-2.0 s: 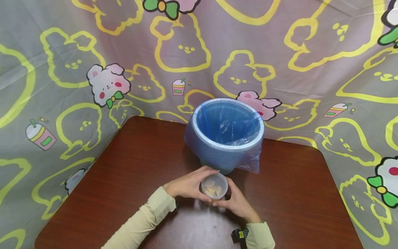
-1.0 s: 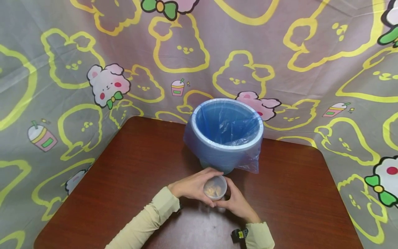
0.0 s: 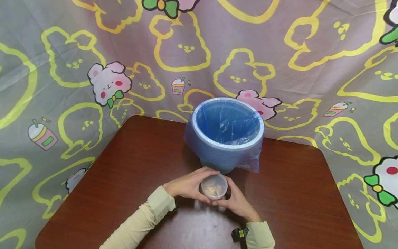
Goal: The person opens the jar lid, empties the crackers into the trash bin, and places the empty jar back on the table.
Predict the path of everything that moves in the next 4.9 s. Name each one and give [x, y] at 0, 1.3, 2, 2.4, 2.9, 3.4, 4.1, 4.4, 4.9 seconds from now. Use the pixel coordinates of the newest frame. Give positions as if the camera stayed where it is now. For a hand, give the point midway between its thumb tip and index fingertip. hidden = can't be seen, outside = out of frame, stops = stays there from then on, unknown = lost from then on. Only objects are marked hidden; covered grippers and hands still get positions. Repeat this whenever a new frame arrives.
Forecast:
left hand: [214, 189] [207, 183] [207, 182] [209, 184] [215, 187] [220, 189] stops

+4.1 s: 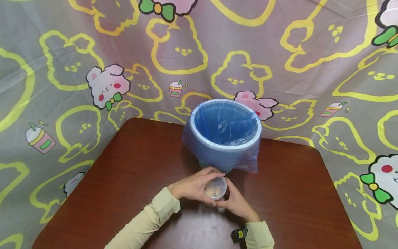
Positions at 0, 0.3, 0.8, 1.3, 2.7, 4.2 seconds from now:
translucent round plastic lid: [214, 186] [214, 186] [213, 185] [211, 184] [204, 183] [194, 181]
left hand: [220, 191] [220, 192] [218, 190] [217, 189] [210, 188] [201, 187]

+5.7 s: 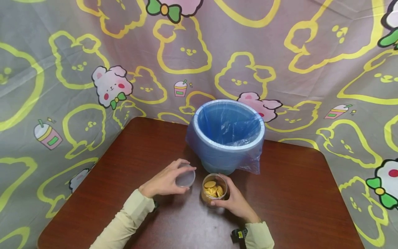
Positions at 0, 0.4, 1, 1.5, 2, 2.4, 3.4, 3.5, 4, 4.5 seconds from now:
translucent round plastic lid: [184, 176] [182, 176] [179, 175] [175, 173] [170, 170] [165, 168] [158, 167] [158, 168] [156, 168] [153, 170]
left hand: [192, 180] [190, 181] [187, 180] [183, 177] [178, 173] [174, 171] [166, 171] [166, 171] [164, 172] [160, 173]

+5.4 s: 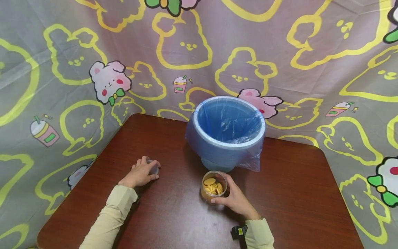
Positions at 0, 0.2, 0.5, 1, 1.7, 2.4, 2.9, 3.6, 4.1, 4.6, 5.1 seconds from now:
left hand: [158, 172] [158, 172] [158, 172] [158, 172] [156, 168] [158, 167] [160, 159] [166, 148] [170, 141] [176, 133] [185, 125]

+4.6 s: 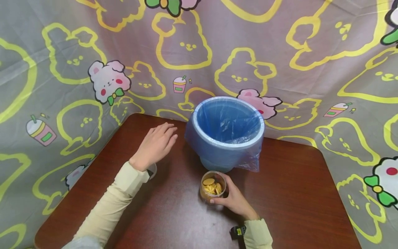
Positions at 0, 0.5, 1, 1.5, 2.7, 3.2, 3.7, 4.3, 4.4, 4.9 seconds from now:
left hand: [175, 133] [184, 125] [195, 121] [203, 117] unknown

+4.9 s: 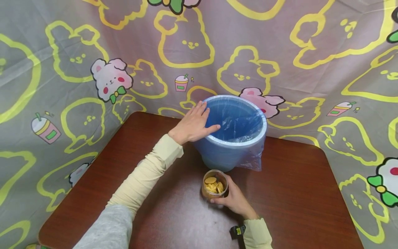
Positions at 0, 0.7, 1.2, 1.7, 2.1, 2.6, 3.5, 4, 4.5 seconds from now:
clear plastic jar of crackers: [214, 185] [214, 185] [215, 185] [216, 184] [217, 182] [220, 178] [229, 172] [237, 171] [250, 167]
right hand: [214, 187] [214, 187] [214, 188] [215, 185] [216, 182] [218, 179] [228, 172] [236, 172] [250, 167]

